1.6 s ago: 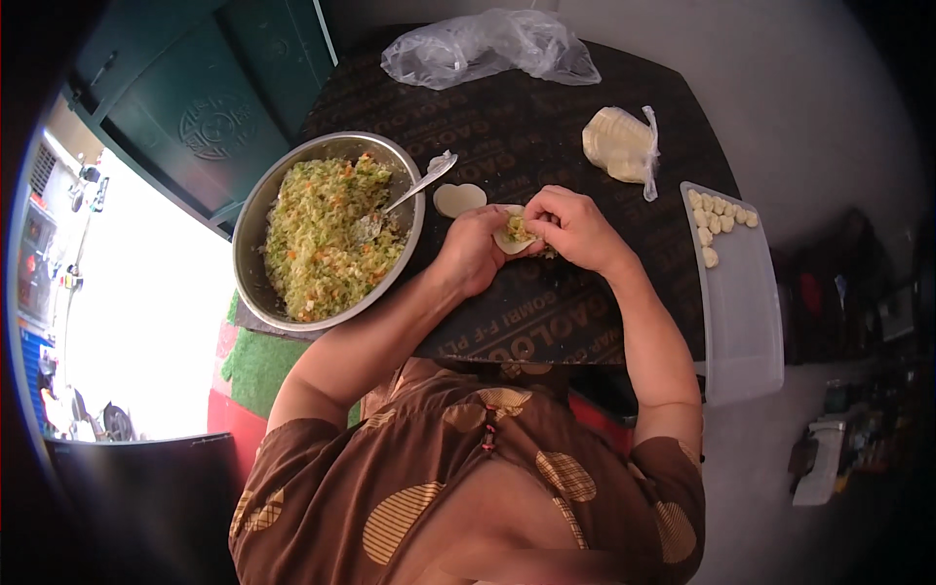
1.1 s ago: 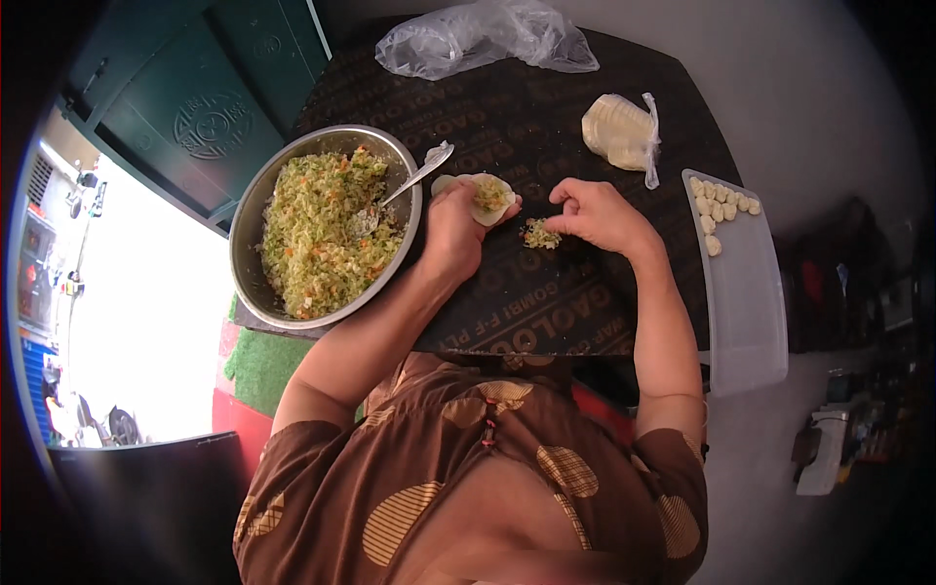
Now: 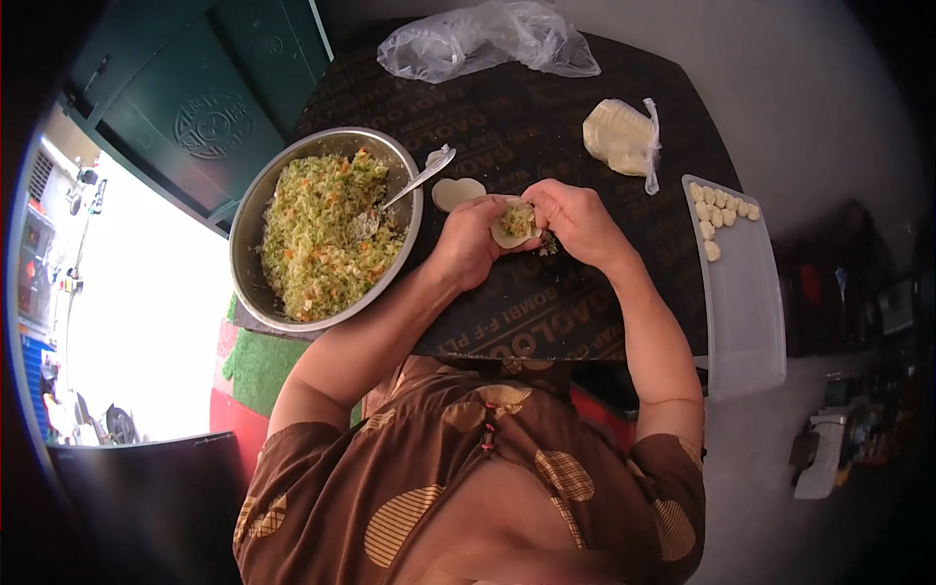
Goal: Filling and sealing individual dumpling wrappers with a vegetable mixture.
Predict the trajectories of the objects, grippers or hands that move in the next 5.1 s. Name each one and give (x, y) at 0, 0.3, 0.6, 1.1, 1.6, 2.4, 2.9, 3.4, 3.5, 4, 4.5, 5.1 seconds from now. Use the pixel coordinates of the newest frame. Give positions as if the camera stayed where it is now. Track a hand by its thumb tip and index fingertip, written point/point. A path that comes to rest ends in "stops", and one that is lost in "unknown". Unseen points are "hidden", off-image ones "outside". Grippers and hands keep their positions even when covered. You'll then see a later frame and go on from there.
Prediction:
left hand: (499, 202)/(523, 205) (502, 203)/(527, 207) (499, 199)/(525, 203) (502, 204)/(528, 200) (494, 195)/(525, 202) (516, 220)/(529, 201) (518, 223)/(530, 200) (513, 218)/(529, 199) stops
right hand: (532, 201)/(529, 200) (529, 205)/(528, 203) (535, 198)/(539, 195) (538, 210)/(539, 206) (530, 220)/(533, 215) (546, 207)/(547, 205) (544, 213)/(547, 212) (540, 206)/(537, 201) (544, 205)/(538, 201) (546, 204)/(542, 199) (544, 202)/(543, 200) (537, 210)/(537, 206)

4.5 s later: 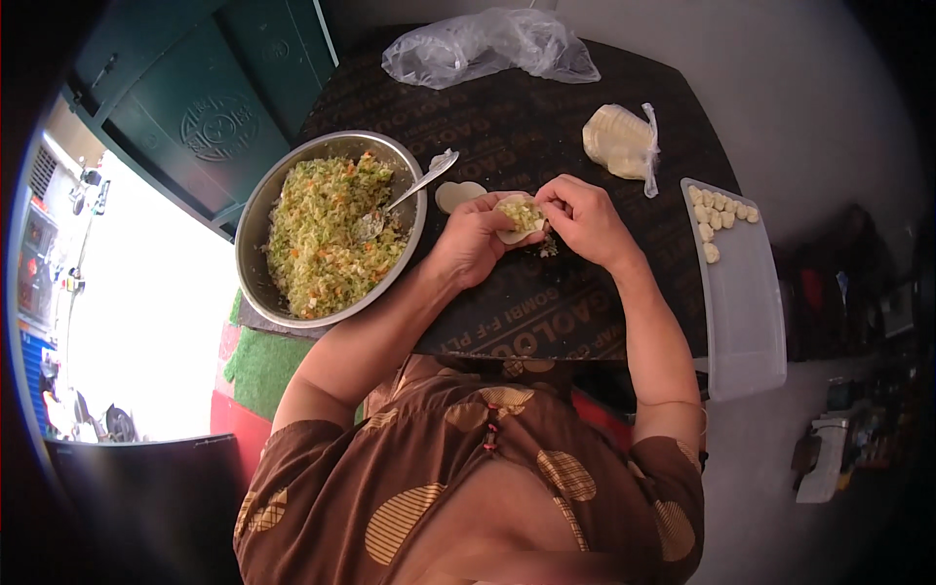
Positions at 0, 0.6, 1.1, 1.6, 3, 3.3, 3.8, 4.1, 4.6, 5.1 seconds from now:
right hand: (545, 205)/(544, 202) (538, 213)/(538, 208) (546, 208)/(546, 204) (546, 213)/(547, 211) (552, 194)/(546, 186) (554, 194)/(547, 190) (549, 197)/(548, 195) (545, 198)/(544, 193) (562, 190)/(561, 188) (562, 186)/(558, 178)

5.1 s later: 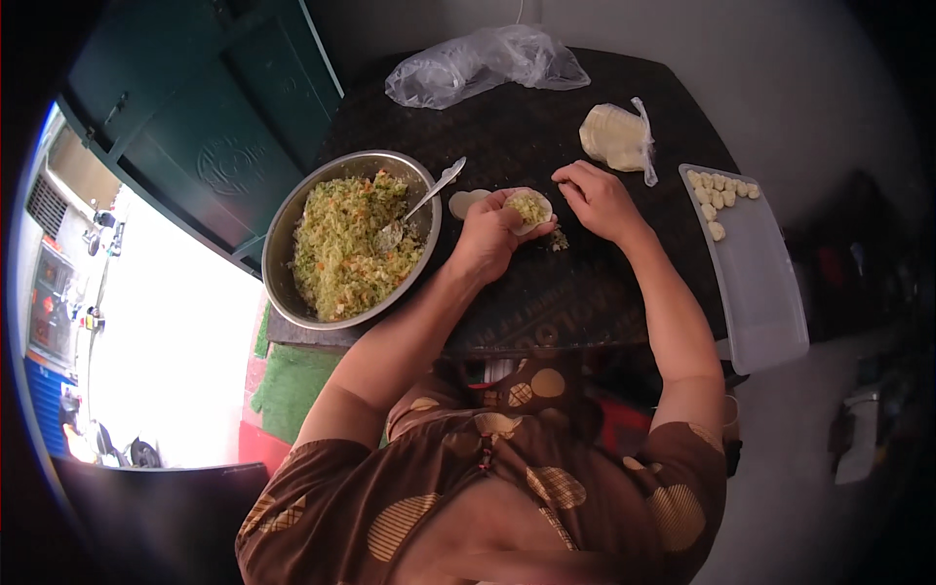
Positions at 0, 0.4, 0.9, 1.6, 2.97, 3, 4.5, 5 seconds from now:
left hand: (521, 220)/(534, 195) (518, 213)/(529, 190) (515, 210)/(524, 190) (520, 217)/(532, 198) (513, 197)/(532, 198) (515, 198)/(532, 199) (512, 204)/(533, 199) (519, 206)/(538, 203)
right hand: (564, 185)/(560, 177) (566, 182)/(561, 172) (552, 193)/(547, 189) (547, 199)/(544, 195) (545, 206)/(545, 203) (544, 206)/(545, 202) (544, 198)/(542, 193) (540, 206)/(537, 199)

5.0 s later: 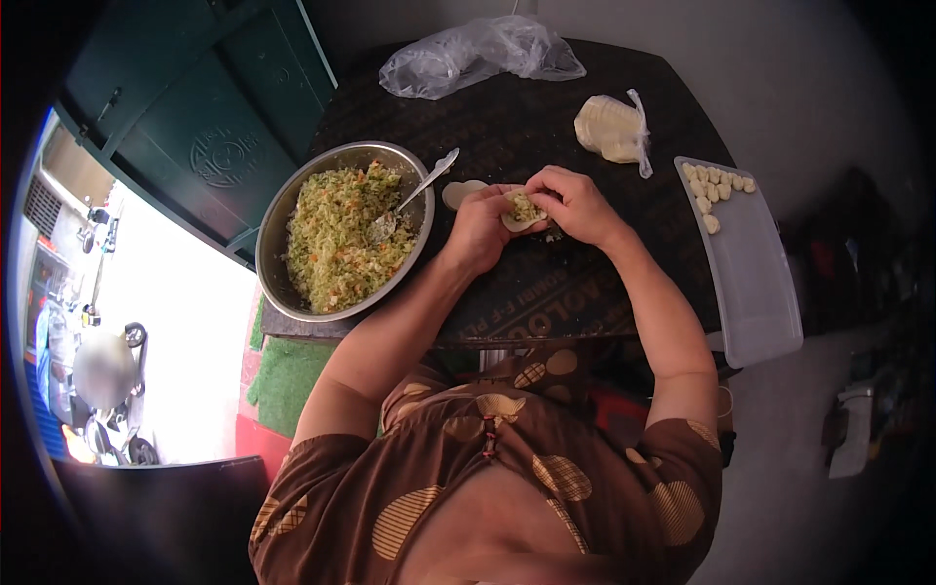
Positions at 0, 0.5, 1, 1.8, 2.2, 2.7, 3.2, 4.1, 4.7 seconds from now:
right hand: (534, 196)/(531, 189) (529, 203)/(527, 191) (531, 198)/(530, 192) (536, 192)/(539, 185) (536, 194)/(540, 192) (546, 186)/(545, 184) (540, 194)/(539, 191) (541, 201)/(546, 198) (548, 183)/(545, 175)

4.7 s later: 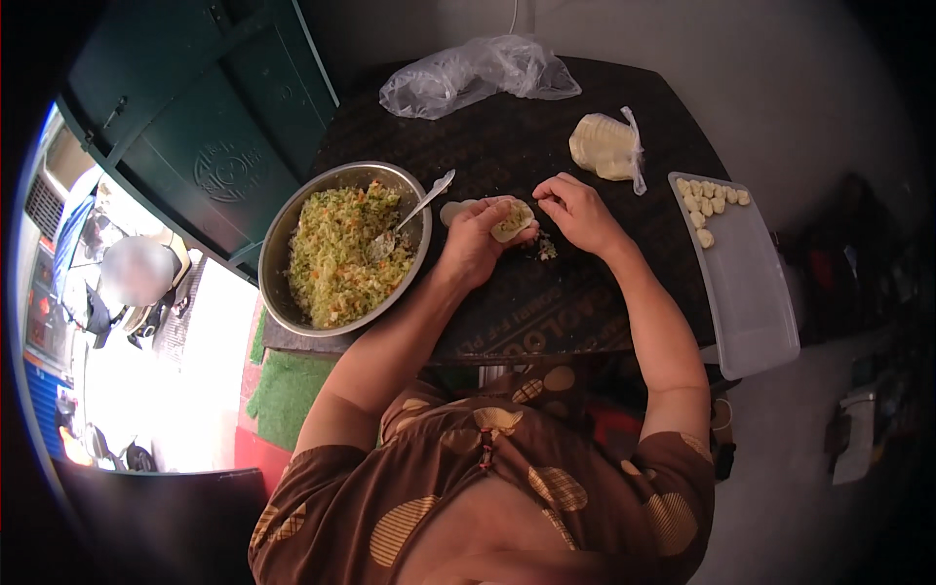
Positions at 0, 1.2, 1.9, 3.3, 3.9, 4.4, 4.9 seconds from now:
left hand: (505, 205)/(519, 203) (510, 209)/(521, 207) (509, 210)/(520, 212) (505, 209)/(517, 211) (514, 219)/(516, 220) stops
right hand: (542, 202)/(540, 194) (531, 220)/(530, 214) stops

